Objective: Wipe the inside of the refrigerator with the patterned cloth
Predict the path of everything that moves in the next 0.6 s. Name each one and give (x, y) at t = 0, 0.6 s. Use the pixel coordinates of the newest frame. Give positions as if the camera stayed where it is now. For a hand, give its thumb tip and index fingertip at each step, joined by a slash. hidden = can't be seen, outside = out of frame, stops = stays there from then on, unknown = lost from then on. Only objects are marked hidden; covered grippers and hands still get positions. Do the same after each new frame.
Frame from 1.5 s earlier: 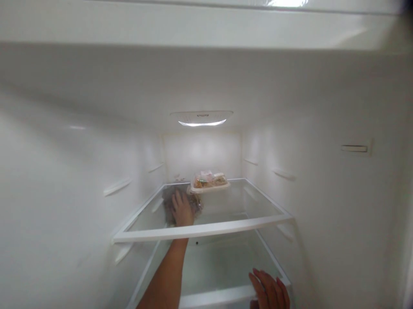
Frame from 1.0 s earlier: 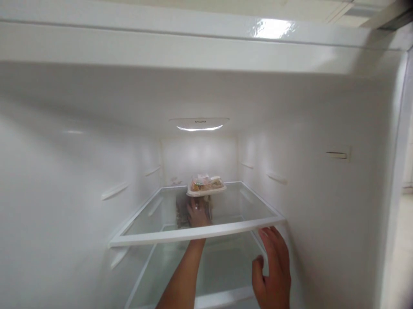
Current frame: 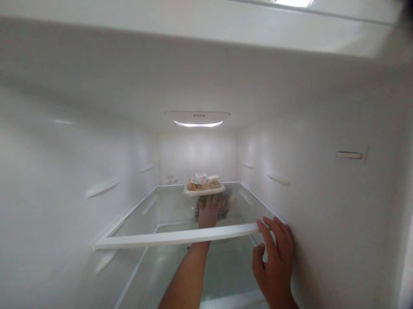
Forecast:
brown patterned cloth: (213, 206) (172, 207)
left hand: (215, 208)/(223, 198) (193, 201)/(173, 198)

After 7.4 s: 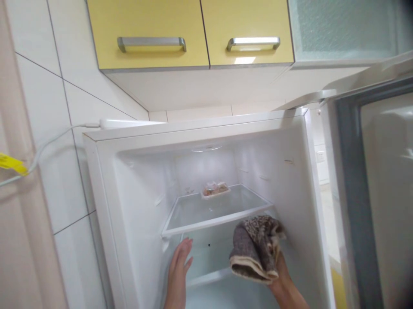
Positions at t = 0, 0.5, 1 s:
left hand: (182, 245)/(188, 240) (170, 227)/(181, 222) (172, 229)/(181, 224)

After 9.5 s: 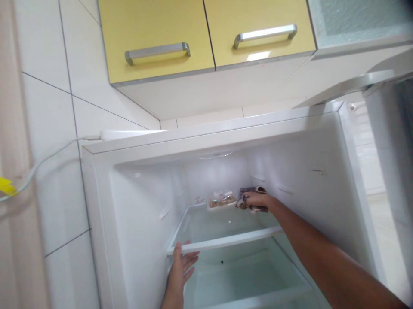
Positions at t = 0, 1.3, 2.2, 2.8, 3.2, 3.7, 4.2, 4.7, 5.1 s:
brown patterned cloth: hidden (192, 219) (196, 240) (178, 227) (163, 216) (151, 243) (178, 202) stops
left hand: (176, 245)/(189, 243) (182, 243)/(195, 246) (180, 246)/(192, 251) outside/(213, 296) (188, 219)/(190, 208) (167, 243)/(173, 222) (188, 205)/(188, 199) unknown

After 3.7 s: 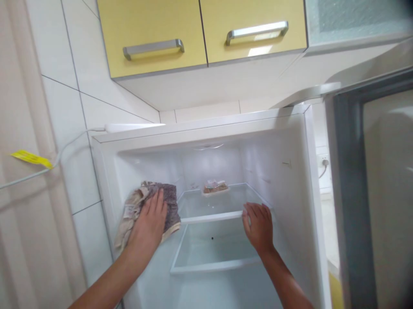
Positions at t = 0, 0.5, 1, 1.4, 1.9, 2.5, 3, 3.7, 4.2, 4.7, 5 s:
brown patterned cloth: (148, 215) (173, 186) (173, 185) (173, 185) (149, 211) (164, 171) (175, 168) (141, 182) (157, 183) (172, 182) (176, 180)
left hand: (161, 215)/(167, 200) (182, 189)/(182, 184) unknown
right hand: (245, 212)/(243, 206) (248, 213)/(244, 207) (249, 214)/(244, 208) (248, 213)/(243, 207) (248, 215)/(243, 207) (249, 216)/(244, 206) (250, 215)/(244, 207) (251, 219)/(243, 208) (251, 219)/(243, 208) (252, 217)/(244, 207) (251, 216)/(244, 208)

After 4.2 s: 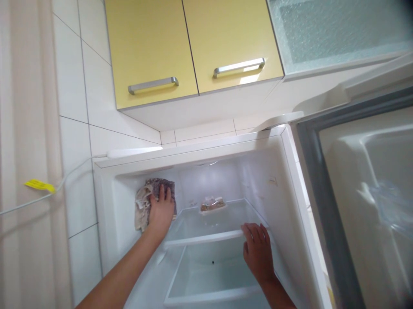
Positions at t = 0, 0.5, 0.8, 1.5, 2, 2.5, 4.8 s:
brown patterned cloth: (155, 203) (171, 200) (175, 198) (199, 179) (225, 178) (198, 180) (190, 192)
left hand: (169, 204)/(172, 199) (179, 206)/(184, 201) (184, 199)/(187, 195) (210, 176)/(202, 170) (230, 182)/(235, 177) (205, 183)/(202, 172) (196, 190)/(187, 188)

